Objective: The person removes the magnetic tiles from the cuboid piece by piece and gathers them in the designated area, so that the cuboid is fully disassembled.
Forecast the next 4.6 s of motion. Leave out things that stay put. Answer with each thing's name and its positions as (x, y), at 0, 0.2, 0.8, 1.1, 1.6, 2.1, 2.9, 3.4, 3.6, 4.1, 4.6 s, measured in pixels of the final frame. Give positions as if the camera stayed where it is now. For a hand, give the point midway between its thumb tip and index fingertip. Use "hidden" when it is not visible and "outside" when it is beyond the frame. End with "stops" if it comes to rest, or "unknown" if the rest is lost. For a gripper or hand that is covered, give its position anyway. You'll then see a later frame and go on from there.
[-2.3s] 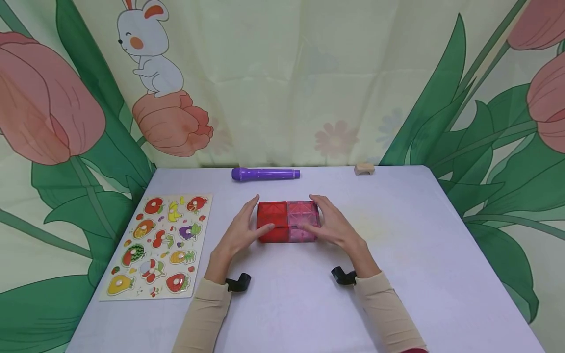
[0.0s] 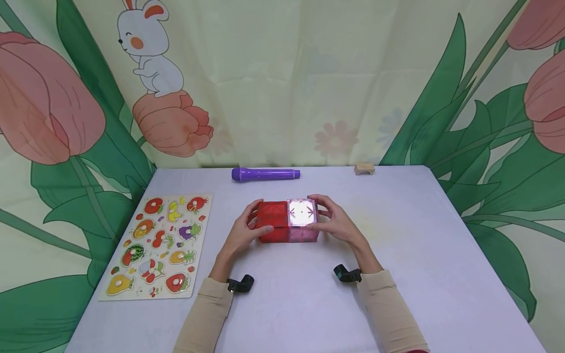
pink square magnetic tile: (302, 212) (302, 212) (302, 211) (302, 211) (306, 205) (320, 191) (332, 186) stops
right hand: (310, 212) (311, 212) (313, 211) (314, 210) (317, 204) (332, 186) (345, 184) (348, 187) stops

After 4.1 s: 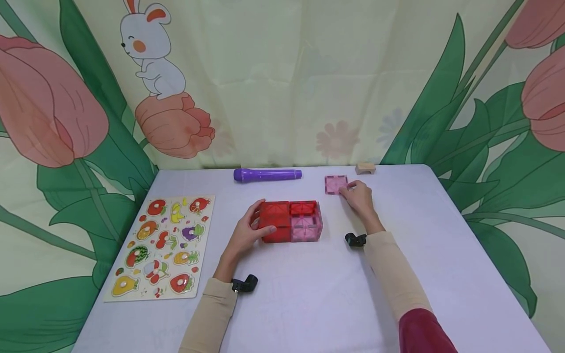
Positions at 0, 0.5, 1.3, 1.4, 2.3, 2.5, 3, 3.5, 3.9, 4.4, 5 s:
right hand: (349, 187) (349, 188) (349, 186) (348, 186) (331, 190) (326, 195) (318, 204) (319, 205) (320, 205) (326, 204) (336, 207)

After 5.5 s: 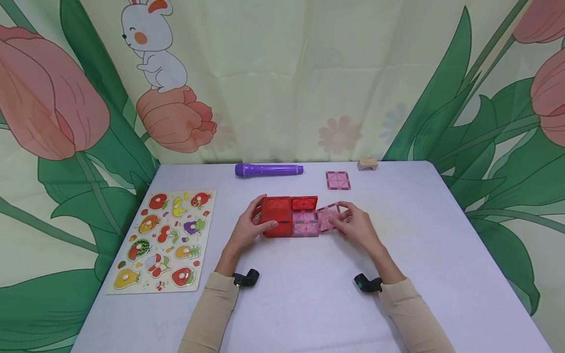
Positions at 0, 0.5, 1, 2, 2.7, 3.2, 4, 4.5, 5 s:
pink square magnetic tile: (328, 218) (330, 218) (330, 216) (355, 199) (369, 196) (370, 190) (366, 182) stops
right hand: (338, 212) (338, 214) (339, 212) (368, 196) (382, 193) (385, 189) (380, 187) stops

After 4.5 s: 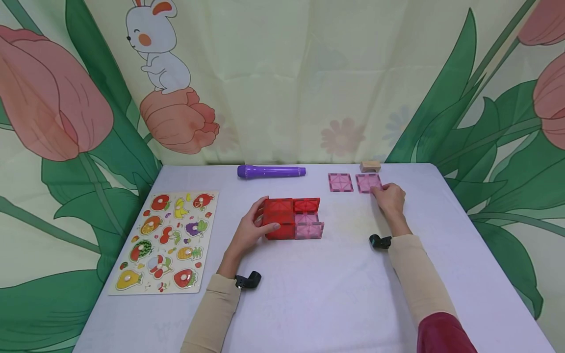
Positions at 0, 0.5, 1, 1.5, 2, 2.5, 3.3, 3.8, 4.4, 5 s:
right hand: (383, 188) (382, 189) (384, 186) (373, 183) (358, 187) (342, 196) (318, 223) (318, 233) (320, 238) (323, 240)

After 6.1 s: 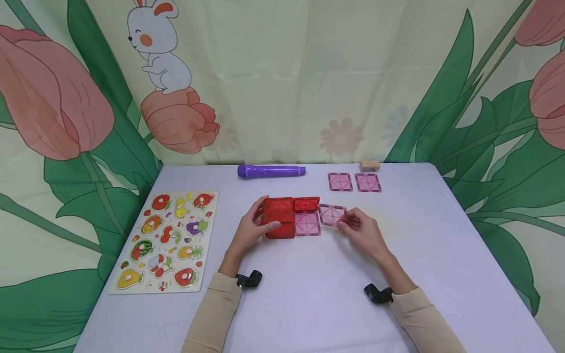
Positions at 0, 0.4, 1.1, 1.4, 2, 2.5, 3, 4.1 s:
pink square magnetic tile: (333, 216) (348, 207) (383, 197) (392, 197) (403, 194) (402, 190) (399, 185) (396, 182)
right hand: (344, 222) (360, 214) (394, 201) (404, 200) (416, 195) (416, 191) (415, 187) (406, 187)

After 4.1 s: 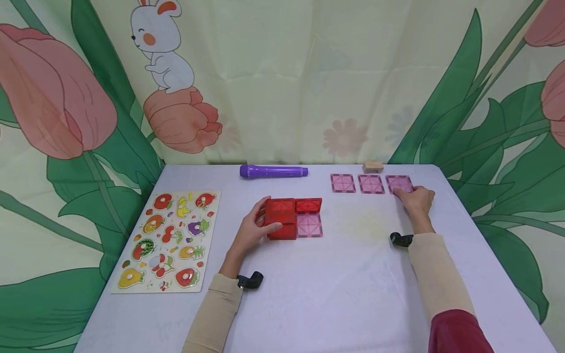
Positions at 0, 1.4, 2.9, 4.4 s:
right hand: (410, 189) (408, 181) (342, 183) (318, 206)

